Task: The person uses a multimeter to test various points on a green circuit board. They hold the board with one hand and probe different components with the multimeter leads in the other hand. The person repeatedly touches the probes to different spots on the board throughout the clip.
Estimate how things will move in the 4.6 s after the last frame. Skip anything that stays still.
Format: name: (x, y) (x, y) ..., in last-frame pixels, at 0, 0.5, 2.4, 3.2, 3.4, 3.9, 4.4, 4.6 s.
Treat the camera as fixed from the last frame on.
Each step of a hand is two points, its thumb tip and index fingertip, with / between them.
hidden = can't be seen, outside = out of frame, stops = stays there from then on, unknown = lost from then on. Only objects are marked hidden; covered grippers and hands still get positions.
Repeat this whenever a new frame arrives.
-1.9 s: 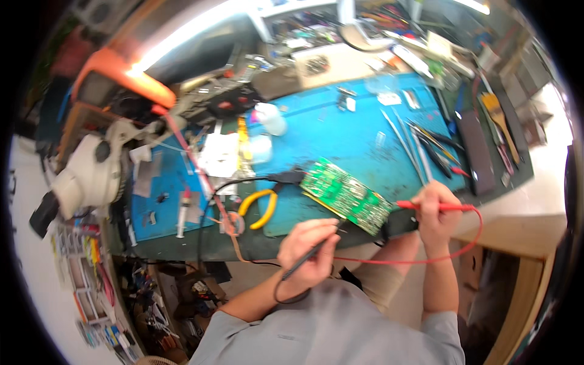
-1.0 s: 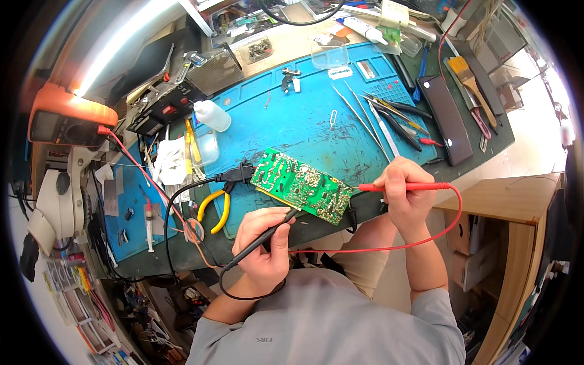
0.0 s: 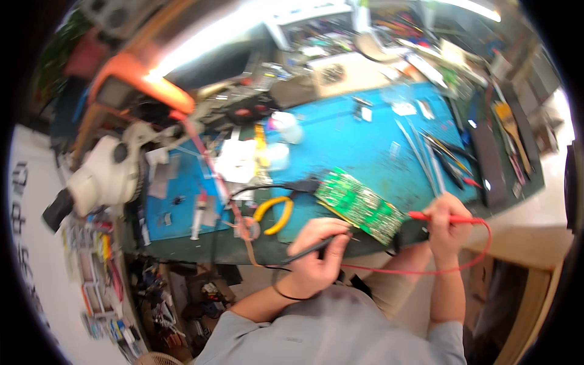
black multimeter probe: (317, 247) (321, 245) (298, 241) (309, 242) (308, 244) (310, 242) (311, 241) (315, 241)
left hand: (340, 235)/(343, 229) (345, 233)/(345, 228) (322, 235)/(314, 222) (332, 234)/(328, 219) (332, 235)/(329, 220) (333, 235)/(328, 219) (333, 233)/(330, 219) (335, 234)/(334, 217)
right hand: (438, 203)/(430, 217) (441, 199)/(432, 215) (438, 211)/(433, 225) (445, 212)/(437, 227) stops

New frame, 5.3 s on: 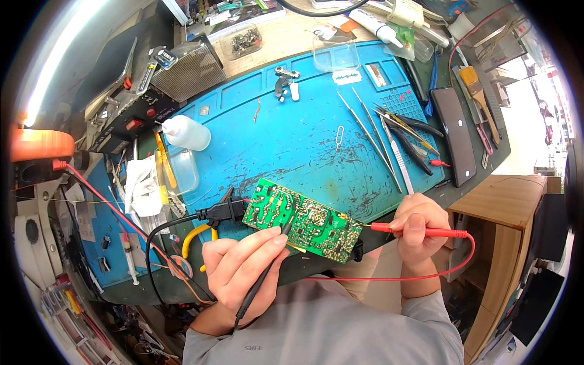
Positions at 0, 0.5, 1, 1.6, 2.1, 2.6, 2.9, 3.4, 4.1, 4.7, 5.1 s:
red multimeter probe: (418, 231) (420, 224) (416, 219) (415, 225) (414, 218) (413, 223) (414, 226) (412, 224) (412, 218) (415, 225) (412, 227)
right hand: (407, 213)/(399, 226) (415, 205)/(404, 219) (412, 200)/(401, 216) (405, 207)/(398, 220) (409, 200)/(398, 215) (403, 206)/(395, 218) (401, 209)/(394, 221) (401, 208)/(395, 219) (406, 202)/(397, 216) (402, 207)/(395, 219) (404, 207)/(393, 222)

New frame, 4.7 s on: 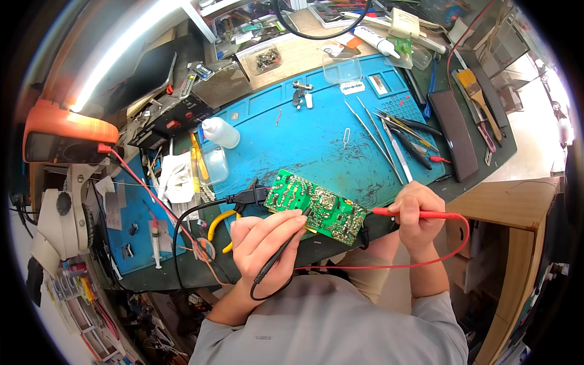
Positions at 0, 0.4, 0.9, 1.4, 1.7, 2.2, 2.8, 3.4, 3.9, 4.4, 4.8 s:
black multimeter probe: (278, 252) (273, 258) (262, 286) (256, 278) (251, 264) (246, 260) (246, 256) (250, 248) (252, 247) (262, 244) (266, 243)
left hand: (301, 229)/(301, 220) (295, 236)/(295, 228) (280, 268)/(278, 268) (275, 257)/(276, 254) (270, 246)/(268, 239) (264, 241)/(262, 232) (264, 234)/(262, 226) (269, 226)/(267, 218) (274, 223)/(272, 215) (277, 221)/(275, 215) (281, 220)/(277, 214)
right hand: (403, 197)/(397, 209) (404, 196)/(395, 212) (403, 197)/(397, 211) (405, 196)/(398, 210) (407, 196)/(398, 210) (405, 196)/(398, 210) (406, 196)/(399, 210) (405, 197)/(399, 211) (406, 197)/(400, 211) (413, 192)/(404, 207) (413, 192)/(404, 208)

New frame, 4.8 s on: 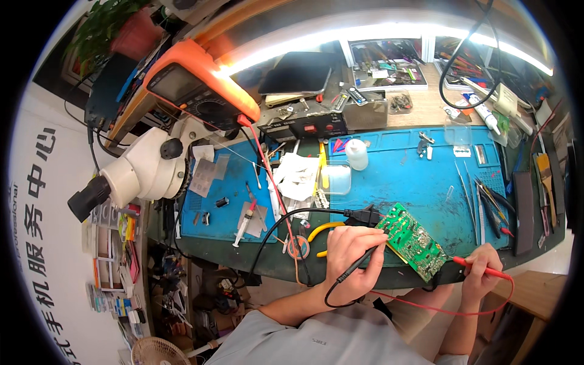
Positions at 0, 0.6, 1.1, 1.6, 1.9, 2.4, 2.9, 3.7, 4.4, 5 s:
black multimeter probe: (361, 259) (353, 257) (348, 261) (350, 258) (349, 258) (386, 285) (396, 280) (396, 279) (393, 288) (400, 284)
left hand: (380, 244)/(382, 238) (372, 244)/(376, 238) (366, 249)/(369, 241) (365, 248)/(367, 242) (363, 249)/(365, 242) (404, 273)/(412, 269) (414, 269)/(421, 266) (414, 270)/(421, 265) (416, 270)/(426, 267) (420, 271)/(429, 266)

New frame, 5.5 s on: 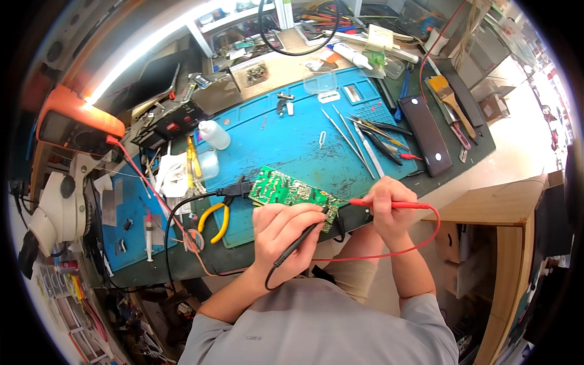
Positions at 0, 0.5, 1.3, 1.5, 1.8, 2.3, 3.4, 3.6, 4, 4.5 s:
red multimeter probe: (387, 203) (386, 205) (386, 209) (386, 214) (387, 217) (386, 218) (386, 215) (387, 216) (387, 217) (398, 207)
black multimeter probe: (298, 240) (298, 239) (294, 243) (295, 246) (297, 253) (297, 255) (301, 256) (301, 256) (299, 254) (294, 268)
left hand: (316, 222)/(320, 219) (315, 224)/(318, 219) (312, 226)/(316, 220) (308, 229)/(314, 223) (307, 235)/(315, 227) (309, 240)/(317, 228) (313, 240)/(320, 228) stops
right hand: (375, 188)/(369, 202) (372, 189)/(367, 201) (369, 194)/(366, 204) (367, 198)/(368, 208) (366, 200)/(367, 211) (366, 204)/(364, 211) (368, 203)/(368, 210) (368, 202)/(368, 210) (367, 201)/(367, 210) (394, 193)/(383, 204)

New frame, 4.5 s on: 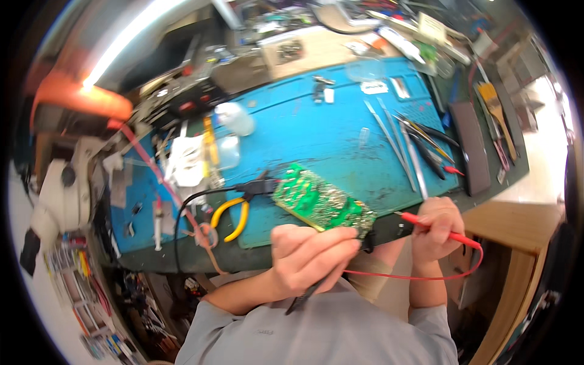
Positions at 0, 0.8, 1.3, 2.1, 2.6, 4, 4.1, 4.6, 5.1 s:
red multimeter probe: (438, 230) (442, 181) (434, 195) (417, 221) (423, 224) (415, 226) stops
black multimeter probe: (318, 281) (223, 334) (235, 306) (256, 257) (263, 271) (273, 270) (273, 271) (292, 251) (305, 244)
left hand: (342, 247)/(352, 245) (240, 353)/(240, 351) outside (272, 247)/(270, 235) (276, 262)/(264, 247) (289, 263)/(277, 247) (290, 263)/(278, 248) (328, 240)/(316, 224) (337, 228)/(335, 220)
right hand: (437, 214)/(423, 222) (443, 173)/(440, 161) (432, 176)/(427, 172) (405, 205)/(402, 201) (403, 210)/(405, 215) (395, 214)/(400, 218) (399, 212)/(399, 220) (397, 207)/(401, 217) (394, 207)/(399, 217)

